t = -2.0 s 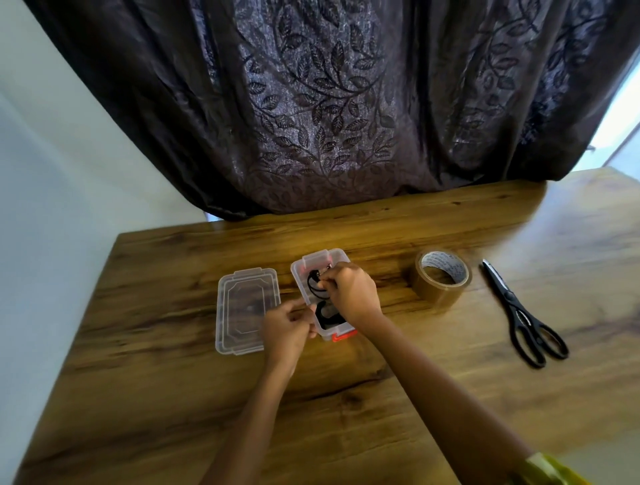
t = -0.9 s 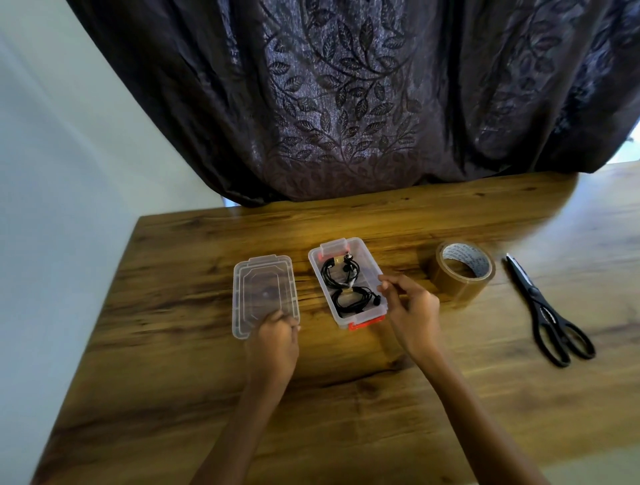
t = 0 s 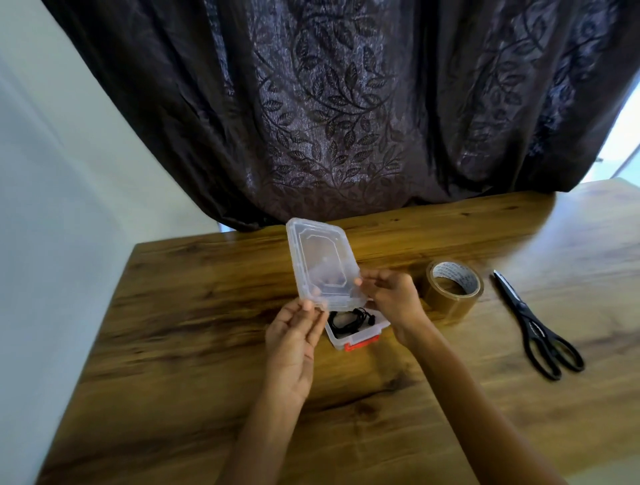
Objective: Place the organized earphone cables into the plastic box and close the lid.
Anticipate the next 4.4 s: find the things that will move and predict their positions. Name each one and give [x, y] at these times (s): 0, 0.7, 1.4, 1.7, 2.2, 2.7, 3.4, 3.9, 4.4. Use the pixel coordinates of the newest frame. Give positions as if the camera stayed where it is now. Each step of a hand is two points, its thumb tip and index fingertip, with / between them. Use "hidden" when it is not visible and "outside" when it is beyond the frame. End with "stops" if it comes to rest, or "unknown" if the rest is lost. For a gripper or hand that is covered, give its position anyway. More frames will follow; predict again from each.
clear plastic lid: [325, 264] [346, 299] [348, 300] [349, 300] [349, 300] [351, 310] [353, 310] [353, 310] [359, 309]
clear plastic box with red latches: [350, 315] [350, 315] [354, 305] [354, 302] [352, 298] [356, 309] [371, 316] [367, 315] [375, 314]
left hand: [312, 304]/[312, 299] [334, 320]/[333, 346] [338, 325]/[341, 342] [320, 288]/[315, 301] [312, 267]/[312, 272] [307, 291]/[305, 297] [316, 299]/[311, 303] stops
right hand: [357, 279]/[356, 277] [379, 301]/[378, 293] [382, 311]/[382, 316] [363, 266]/[366, 274] [368, 260]/[362, 259] [412, 300]/[407, 318] [410, 365]/[404, 343] [368, 364]/[415, 330] [374, 354]/[403, 322]

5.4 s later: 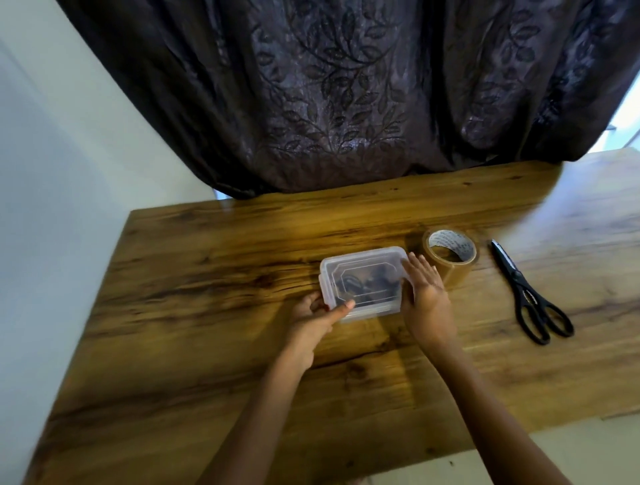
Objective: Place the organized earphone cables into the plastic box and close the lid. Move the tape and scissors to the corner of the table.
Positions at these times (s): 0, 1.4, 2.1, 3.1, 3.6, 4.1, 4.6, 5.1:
coiled black earphones: [353, 284] [354, 285] [389, 272] hidden hidden hidden hidden hidden
clear plastic lid: [366, 281] [368, 280] [404, 264] outside outside outside outside outside
clear plastic box with red latches: [366, 286] [368, 285] [404, 270] outside outside outside outside outside
left hand: [352, 303]/[327, 291] [340, 297]/[323, 272] [374, 280]/[353, 248] outside outside outside outside outside
right hand: [404, 282]/[405, 257] [388, 285]/[392, 265] [449, 273]/[465, 246] outside outside outside outside outside

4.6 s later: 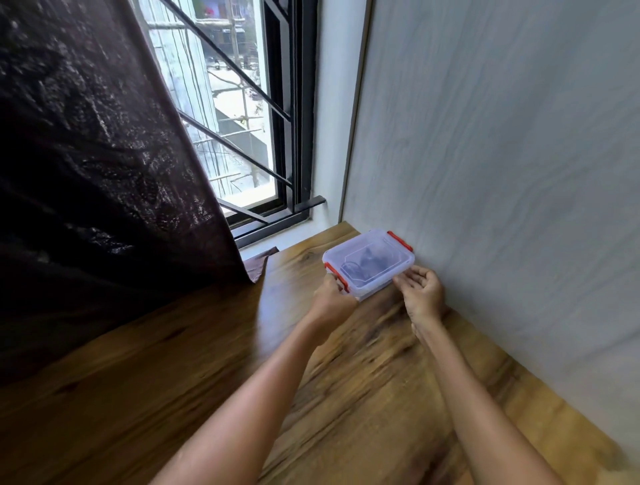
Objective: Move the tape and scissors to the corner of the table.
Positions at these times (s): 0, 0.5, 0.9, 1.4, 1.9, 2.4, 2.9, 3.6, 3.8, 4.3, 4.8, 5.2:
brown tape roll: outside outside outside outside outside outside [229, 452] [292, 405] [297, 406] [319, 415] [404, 337] [412, 324]
black scissors: outside outside outside outside outside outside [443, 411] [473, 348] [470, 346] outside stops
left hand: [368, 300]/[352, 274] [300, 360]/[293, 336] outside outside outside outside outside/[170, 421] [335, 455]/[247, 374] [340, 457]/[253, 374] [361, 474]/[277, 382] [311, 468]/[265, 407] [286, 471]/[259, 431]
right hand: [395, 280]/[410, 270] [356, 308]/[365, 297] outside outside outside outside [432, 439]/[452, 394] [469, 373]/[480, 350] [458, 375]/[473, 342] [348, 411]/[342, 425] [421, 335]/[427, 339] [431, 313]/[441, 316]

